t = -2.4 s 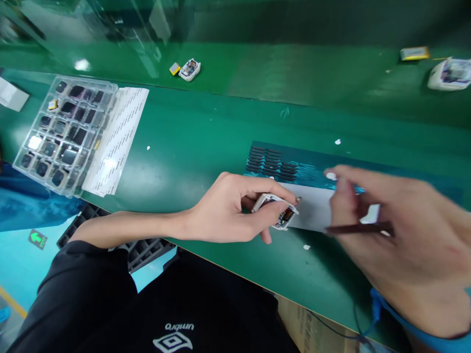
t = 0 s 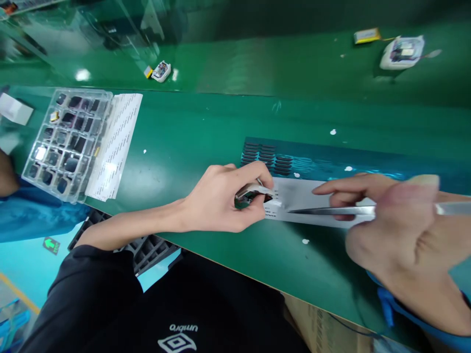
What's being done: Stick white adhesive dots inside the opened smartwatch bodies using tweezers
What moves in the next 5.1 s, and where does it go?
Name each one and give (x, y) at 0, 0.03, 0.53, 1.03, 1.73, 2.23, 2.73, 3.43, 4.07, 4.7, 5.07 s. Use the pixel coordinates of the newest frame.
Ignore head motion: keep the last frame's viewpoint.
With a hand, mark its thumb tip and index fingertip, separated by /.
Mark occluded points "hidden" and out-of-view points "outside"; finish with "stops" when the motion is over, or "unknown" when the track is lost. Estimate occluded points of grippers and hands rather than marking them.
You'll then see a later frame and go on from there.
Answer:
metal tweezers: (374, 207) (376, 206) (372, 174) (354, 166) (357, 165) (369, 164) (360, 184) (358, 182) (358, 191) (367, 163) (368, 180)
opened white smartwatch body with battery: (252, 195) (253, 196) (261, 197) (253, 190) (253, 189) (253, 184) hidden hidden hidden (266, 182) (264, 182)
left hand: (259, 196)/(266, 194) (259, 196)/(265, 195) (259, 198)/(268, 199) (258, 194)/(270, 194) (258, 192)/(269, 192) (262, 187)/(273, 186) (279, 203)/(302, 174) (280, 204)/(300, 173) (274, 186)/(290, 180) (265, 176)/(278, 173) (264, 172)/(276, 175)

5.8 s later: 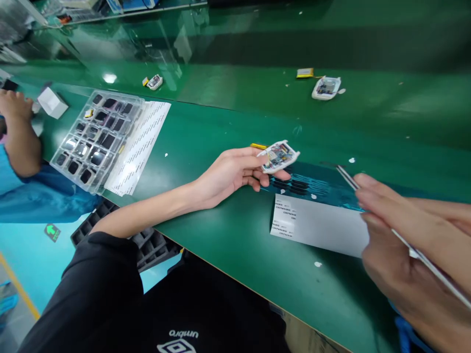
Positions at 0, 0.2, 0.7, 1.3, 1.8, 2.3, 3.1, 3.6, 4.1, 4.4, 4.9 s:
metal tweezers: (387, 261) (385, 279) (344, 272) (337, 256) (341, 253) (354, 266) (345, 286) (462, 312) (396, 277) (369, 263) (363, 254)
opened white smartwatch body with battery: (279, 157) (288, 168) hidden hidden hidden (267, 130) (208, 90) stops
opened white smartwatch body with battery: (326, 88) (326, 88) (326, 88) (326, 88) (326, 88) (326, 88) (282, 96) (312, 119) (337, 226) (319, 215) (306, 207)
left hand: (271, 156)/(273, 165) (287, 173)/(277, 174) (310, 179)/(262, 181) (317, 182)/(270, 180) (315, 178)/(272, 178) (262, 139)/(255, 127) (281, 97)/(286, 92) (304, 99)/(302, 83) (335, 214)/(320, 204) (319, 212)/(340, 211) (309, 206)/(324, 203)

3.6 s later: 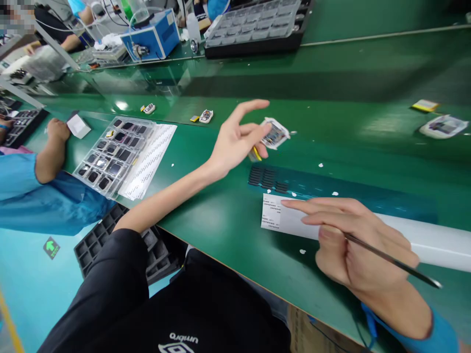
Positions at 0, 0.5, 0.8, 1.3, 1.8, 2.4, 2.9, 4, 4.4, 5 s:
metal tweezers: (375, 251) (341, 238) (326, 231) (323, 227) (333, 222) (323, 220) (338, 212) (289, 223) (326, 198) (393, 215)
opened white smartwatch body with battery: (274, 133) (286, 191) (281, 191) (275, 189) (273, 191) (272, 193) (271, 190) (269, 189) (276, 195) (270, 194)
left hand: (273, 121)/(271, 111) (295, 194)/(289, 191) (288, 196)/(304, 196) (283, 194)/(295, 193) (284, 195)/(291, 197) (287, 196)/(293, 198) (283, 195)/(292, 197) (284, 200)/(278, 200) (287, 211)/(291, 201) (283, 205)/(278, 207)

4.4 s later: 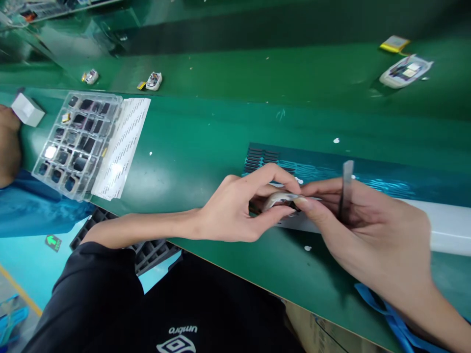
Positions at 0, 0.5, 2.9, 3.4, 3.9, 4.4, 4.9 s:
metal tweezers: (346, 193) (448, 216) hidden hidden hidden (371, 176) (394, 175)
opened white smartwatch body with battery: (281, 203) (269, 198) (288, 204) (289, 204) (276, 165) (281, 189) (282, 190)
left hand: (292, 211)/(297, 197) (286, 201)/(279, 201) (291, 225)/(315, 197) (293, 218)/(314, 200) (274, 166)/(289, 159) (272, 184)/(276, 181) (269, 180)/(279, 183)
right hand: (290, 195)/(289, 194) (396, 188)/(344, 200) unknown

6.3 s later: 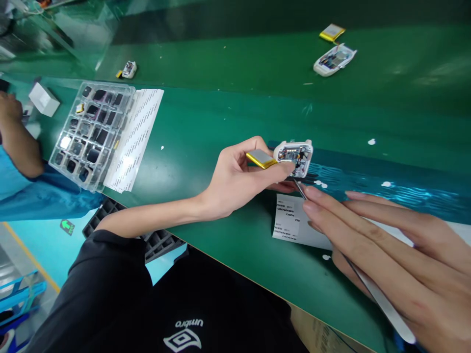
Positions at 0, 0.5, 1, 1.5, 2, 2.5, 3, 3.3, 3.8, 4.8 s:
metal tweezers: hidden (358, 264) (367, 253) (379, 254) (374, 261) (372, 257) (420, 245) (383, 234) (378, 250) (364, 252)
opened white smartwatch body with battery: (294, 159) (298, 162) (302, 157) (288, 137) (228, 60) (219, 49) stops
opened white smartwatch body with battery: (334, 60) (334, 60) (334, 60) (334, 60) (334, 60) (340, 42) (317, 208) (306, 204) (309, 196) (301, 203)
left hand: (303, 164)/(264, 170) (319, 167)/(277, 167) (303, 164)/(290, 147) (283, 145)/(275, 126) (287, 62)/(276, 53) (316, 55)/(307, 55) (316, 195)/(319, 191) (312, 202)/(309, 204) (316, 199)/(312, 194) (306, 207)/(319, 192)

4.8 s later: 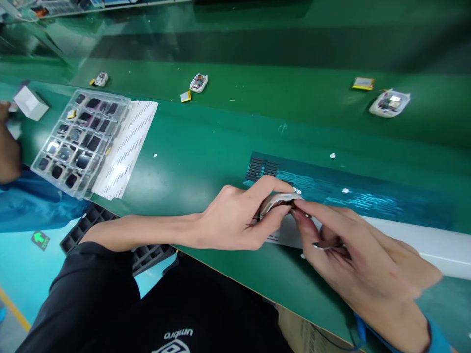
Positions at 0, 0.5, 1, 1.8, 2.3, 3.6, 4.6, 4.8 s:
metal tweezers: (329, 246) (329, 249) (339, 244) (350, 240) (335, 245) (310, 250) (361, 226) (372, 221)
opened white smartwatch body with battery: (278, 205) (281, 207) (278, 200) (276, 204) (276, 209) (273, 213) (291, 222) (276, 229)
left hand: (284, 210)/(294, 197) (283, 210)/(303, 195) (277, 199)/(295, 194) (287, 206)/(294, 204) (288, 212)/(294, 212) (287, 221)/(277, 210) (304, 226)/(300, 225) (277, 234)/(285, 238)
right hand: (302, 207)/(299, 181) (293, 215)/(302, 192) (307, 207)/(310, 181) (319, 204)/(328, 177) (303, 207)/(305, 182) (297, 224)/(298, 197) unknown

